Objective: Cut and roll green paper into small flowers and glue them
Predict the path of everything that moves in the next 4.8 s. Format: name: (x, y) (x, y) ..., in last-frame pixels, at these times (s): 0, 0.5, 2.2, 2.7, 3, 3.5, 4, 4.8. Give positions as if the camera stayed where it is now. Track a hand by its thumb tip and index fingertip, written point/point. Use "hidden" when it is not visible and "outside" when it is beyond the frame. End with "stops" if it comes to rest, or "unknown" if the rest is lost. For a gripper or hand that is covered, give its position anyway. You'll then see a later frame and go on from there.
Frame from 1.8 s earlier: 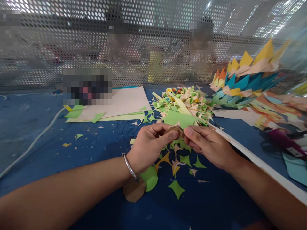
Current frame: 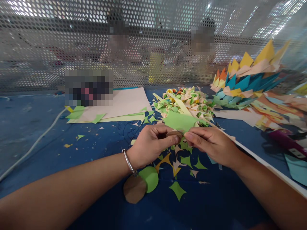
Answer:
green paper circle: (149, 179) (149, 179) (149, 179) (149, 179) (149, 179) (149, 179) (151, 181) (167, 155)
beige paper sheet with scalloped edge: (261, 162) (261, 162) (261, 162) (298, 149) (198, 67) (168, 106) (168, 109) (168, 109)
small brown cardboard circle: (175, 135) (175, 136) (172, 160) (172, 162) stops
small metal snips: hidden hidden (184, 132) (188, 134) (190, 136) (183, 135) (181, 141) (185, 151)
left hand: (182, 139)/(181, 142) (182, 141)/(182, 142) (176, 161)/(173, 149) (251, 130)/(243, 129) (163, 82)/(164, 86) (147, 107)/(148, 110) (159, 186)/(156, 169) (165, 151)/(159, 155)

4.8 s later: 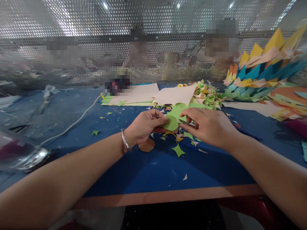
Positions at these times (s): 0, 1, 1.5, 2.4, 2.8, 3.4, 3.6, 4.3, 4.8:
green paper circle: (170, 123) (163, 120) (163, 119) (167, 114) (166, 115) (167, 118) stops
small metal snips: (185, 122) (184, 122) (186, 122) (181, 129) (177, 112) (176, 115) (176, 114) (177, 112) (175, 114)
left hand: (168, 119)/(163, 120) (165, 119)/(164, 118) (167, 123)/(167, 118) (173, 113)/(172, 114) (170, 114)/(166, 115) (171, 116)/(168, 117) (172, 118)/(168, 118) (172, 118)/(168, 119) (173, 118)/(169, 121)
right hand: (181, 124)/(181, 118) (187, 127)/(192, 127) (189, 125)/(193, 128) (175, 123)/(176, 121) (177, 111)/(181, 122) (176, 117)/(178, 123) (176, 118)/(179, 124) (178, 116)/(182, 124) (175, 120)/(181, 126)

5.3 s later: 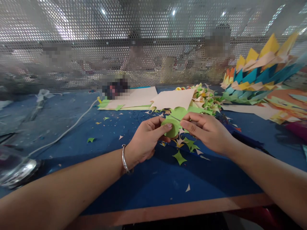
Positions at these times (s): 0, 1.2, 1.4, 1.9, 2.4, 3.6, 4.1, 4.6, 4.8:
green paper circle: (170, 128) (170, 132) (169, 132) (170, 133) (172, 133) (163, 145) (167, 143) (173, 129) (173, 128)
small metal snips: (177, 119) (176, 124) (176, 124) (176, 125) (178, 124) (186, 125) (186, 127) hidden hidden
left hand: (174, 125)/(172, 129) (175, 129)/(171, 133) (174, 128)/(170, 132) (176, 130)/(172, 133) (177, 129)/(172, 133) (163, 136)/(163, 130) (169, 139)/(165, 139) (176, 131)/(176, 131) (175, 129)/(179, 132)
right hand: (177, 125)/(184, 132) (178, 128)/(184, 135) (178, 128)/(184, 135) (178, 129)/(183, 136) (178, 127)/(184, 135) (181, 129)/(192, 128) (182, 130)/(193, 128) (181, 134)/(177, 134) (179, 133)/(179, 133)

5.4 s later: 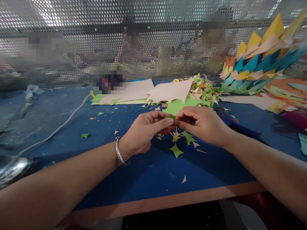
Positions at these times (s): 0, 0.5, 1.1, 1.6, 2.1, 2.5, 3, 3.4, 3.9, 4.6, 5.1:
left hand: (175, 120)/(174, 120) (173, 124)/(173, 120) (173, 122)/(172, 123) (175, 128)/(173, 130) (175, 128)/(170, 135) (174, 126)/(175, 132) (173, 127)/(166, 137) (172, 131)/(176, 124) (168, 119)/(162, 120) (171, 121)/(168, 123) (178, 125)/(173, 124)
right hand: (174, 123)/(179, 127) (171, 124)/(179, 126) (171, 125)/(179, 126) (171, 124)/(178, 127) (173, 126)/(178, 129) (175, 124)/(180, 128) (177, 124)/(181, 127) (176, 132)/(181, 134) (178, 124)/(175, 124) (175, 124)/(177, 127) (174, 125)/(178, 127)

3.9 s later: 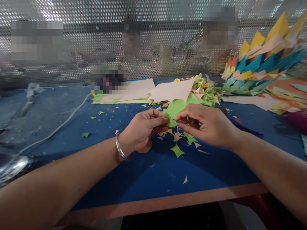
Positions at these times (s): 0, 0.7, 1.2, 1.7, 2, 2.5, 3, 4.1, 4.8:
left hand: (170, 119)/(163, 119) (172, 121)/(169, 123) (179, 125)/(175, 124) (176, 127)/(172, 125) (176, 128)/(173, 125) (177, 131)/(175, 127) (179, 130)/(178, 133) (155, 121)/(156, 119) (160, 124)/(158, 120)
right hand: (179, 124)/(177, 124) (176, 124)/(178, 127) (176, 125)/(180, 127) (175, 125)/(180, 128) (175, 125)/(177, 125) (176, 125)/(179, 128) (176, 125)/(181, 126) (174, 129)/(179, 131) (175, 131)/(178, 132)

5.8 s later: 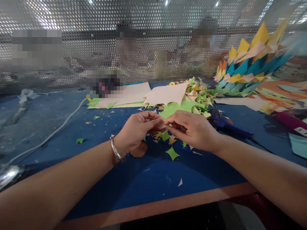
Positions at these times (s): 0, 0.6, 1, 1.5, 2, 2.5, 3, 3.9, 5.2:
small beige paper circle: (162, 122) (168, 123) (166, 123) (167, 124) (167, 125) (167, 125) (168, 128) (166, 122) (165, 124)
left hand: (164, 120)/(161, 122) (171, 128)/(172, 128) (170, 129)/(171, 132) (168, 128)/(167, 133) (165, 128)/(164, 135) (162, 129)/(160, 133) (167, 131)/(168, 132) (166, 124)/(164, 125) (165, 125)/(169, 132)
right hand: (168, 128)/(166, 127) (169, 125)/(171, 127) (168, 125)/(171, 127) (168, 126)/(171, 129) (169, 128)/(172, 129) (173, 130)/(175, 129) (172, 135)/(176, 134) (170, 128)/(167, 128) (167, 127)/(170, 129)

